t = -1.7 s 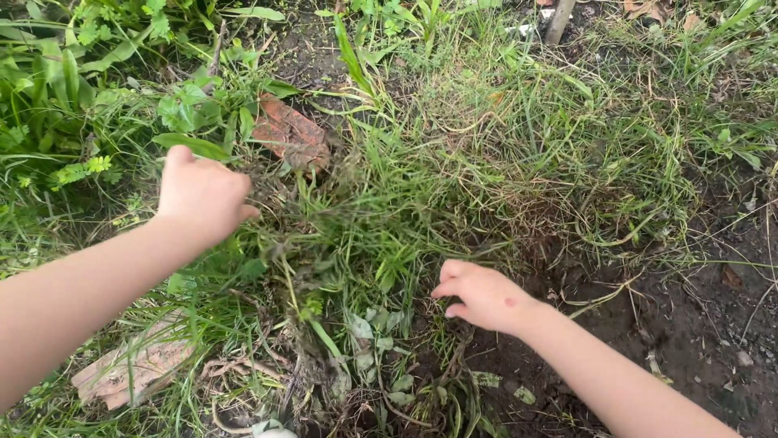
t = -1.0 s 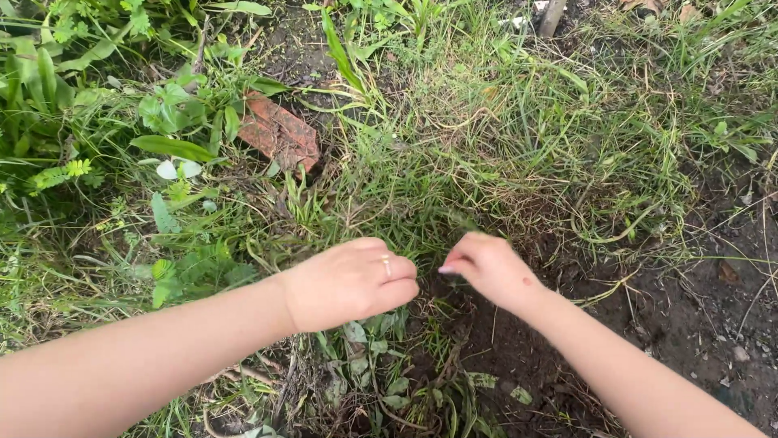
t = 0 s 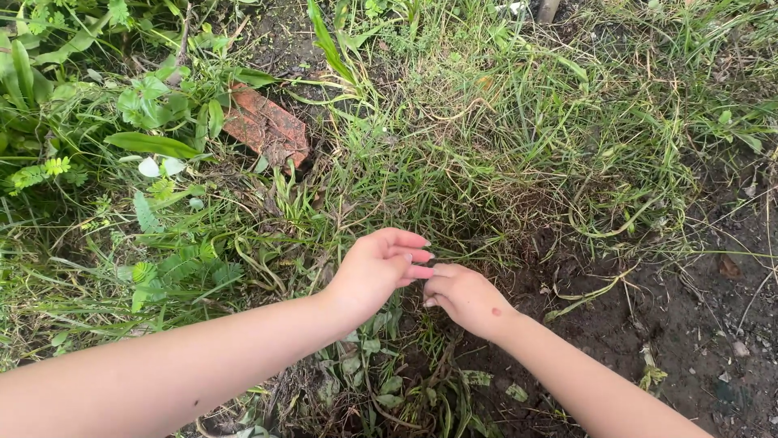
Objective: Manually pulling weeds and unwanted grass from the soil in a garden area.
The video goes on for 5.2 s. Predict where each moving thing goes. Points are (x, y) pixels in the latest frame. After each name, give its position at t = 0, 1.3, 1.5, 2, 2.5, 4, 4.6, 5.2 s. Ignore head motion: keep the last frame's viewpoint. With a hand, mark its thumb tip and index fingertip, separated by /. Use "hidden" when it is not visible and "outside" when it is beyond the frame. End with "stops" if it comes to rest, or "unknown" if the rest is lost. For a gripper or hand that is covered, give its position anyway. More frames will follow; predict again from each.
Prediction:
bunch of long thin grass: hidden hidden hidden hidden hidden (461, 300) (448, 257) (433, 253)
left hand: (406, 256)/(420, 243) (410, 308)/(401, 313) (435, 295)/(418, 308) (405, 343)/(403, 346) (444, 317)/(437, 328) (453, 326)/(444, 344) (420, 260)/(422, 261) (393, 264)/(388, 268)
right hand: (429, 301)/(428, 295) (495, 284)/(486, 270) (495, 289)/(487, 274) (486, 301)/(476, 288) (482, 317)/(474, 309) (500, 309)/(492, 296) (440, 289)/(438, 288) (529, 235)/(525, 221)

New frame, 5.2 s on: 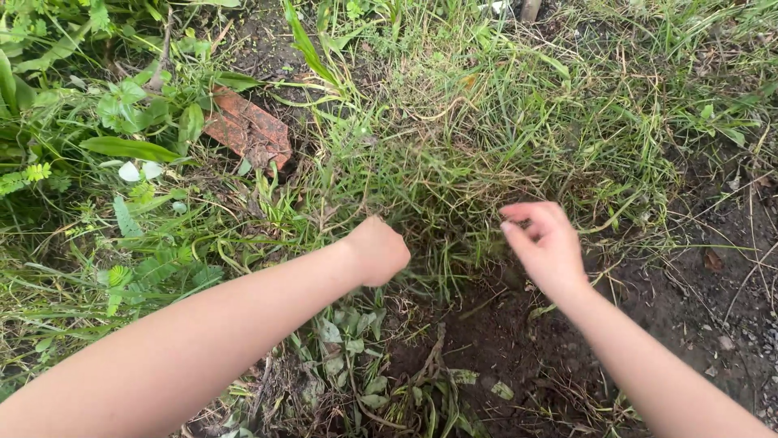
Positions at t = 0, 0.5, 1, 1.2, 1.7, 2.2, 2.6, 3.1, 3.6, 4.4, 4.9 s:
bunch of long thin grass: (419, 249) (415, 198) (456, 166) (453, 180) (460, 190) (471, 188) (506, 168) (496, 175) hidden hidden hidden
left hand: (378, 260)/(373, 264) (429, 282)/(424, 283) (417, 132)/(419, 90) (417, 158)/(425, 144) (430, 167)/(435, 164) (401, 232)/(396, 234) (374, 251)/(364, 249) (385, 224)/(391, 224) (387, 198)/(422, 174) (411, 173)/(396, 189) (410, 173)/(396, 188)
right hand: (509, 228)/(505, 214) (461, 266)/(456, 255) (430, 252)/(424, 237) (404, 255)/(404, 238) (452, 224)/(458, 234) (495, 180)/(492, 190) (551, 156)/(563, 126) (412, 262)/(424, 250) (414, 245)/(412, 251) (410, 230)/(421, 235) (415, 258)/(412, 229)

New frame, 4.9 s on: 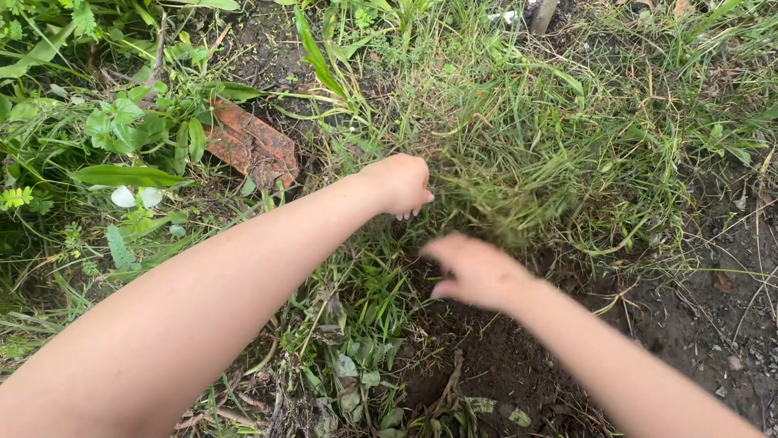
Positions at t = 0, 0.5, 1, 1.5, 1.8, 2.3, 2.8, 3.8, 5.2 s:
bright green grass tuft: (382, 294) (383, 264) (383, 283) (406, 319) (418, 321) (425, 307) (484, 176) hidden hidden
left hand: (425, 195)/(411, 212) (427, 197)/(413, 214) (425, 198)/(412, 214) (430, 209)/(417, 223) (383, 265)/(407, 254) (401, 310)/(408, 304) (490, 147)/(489, 147) (384, 281)/(383, 271) (396, 275)/(380, 247)
right hand: (434, 287)/(428, 253) (402, 272)/(403, 266) (390, 290)/(389, 297) (407, 317)/(409, 320) (426, 314)/(415, 314) (435, 295)/(412, 300) (522, 184)/(553, 91) (470, 209)/(463, 200) (479, 226)/(483, 238)

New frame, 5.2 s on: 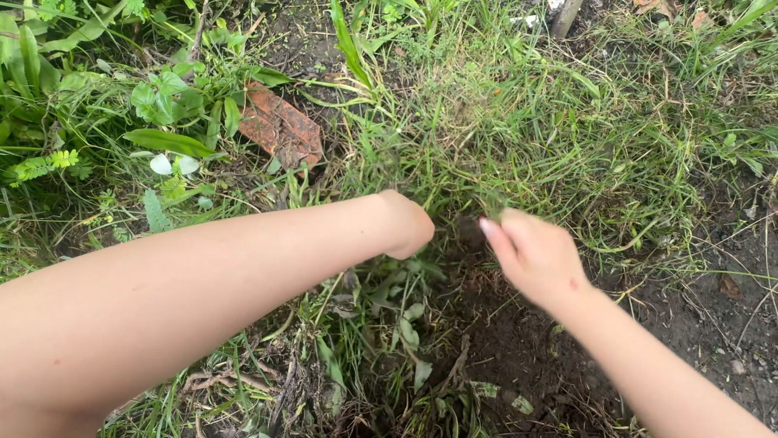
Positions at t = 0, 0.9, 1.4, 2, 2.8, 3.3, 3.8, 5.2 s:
grey-green leafy weed sprig: (404, 314) (491, 267) (501, 276) stops
left hand: (411, 265)/(396, 239) (400, 272)/(373, 234) (369, 251)/(366, 244) (367, 250)/(363, 239) (374, 247)/(369, 238) (389, 238)/(388, 240) (507, 224)/(504, 228) (582, 262)/(602, 241)
right hand: (495, 224)/(496, 237) (514, 244)/(512, 238) (400, 333)/(418, 338) (442, 253)/(454, 204) (413, 321)/(430, 328) (521, 206)/(531, 219) (743, 162)/(745, 181) (768, 308)/(754, 287)

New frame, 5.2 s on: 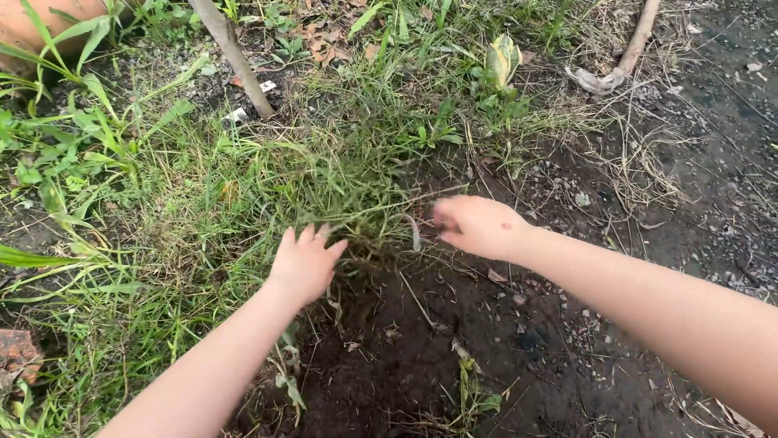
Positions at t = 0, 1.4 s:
left hand: (329, 269)/(343, 242) (314, 351)/(318, 334)
right hand: (446, 231)/(438, 219) (428, 177)/(432, 193)

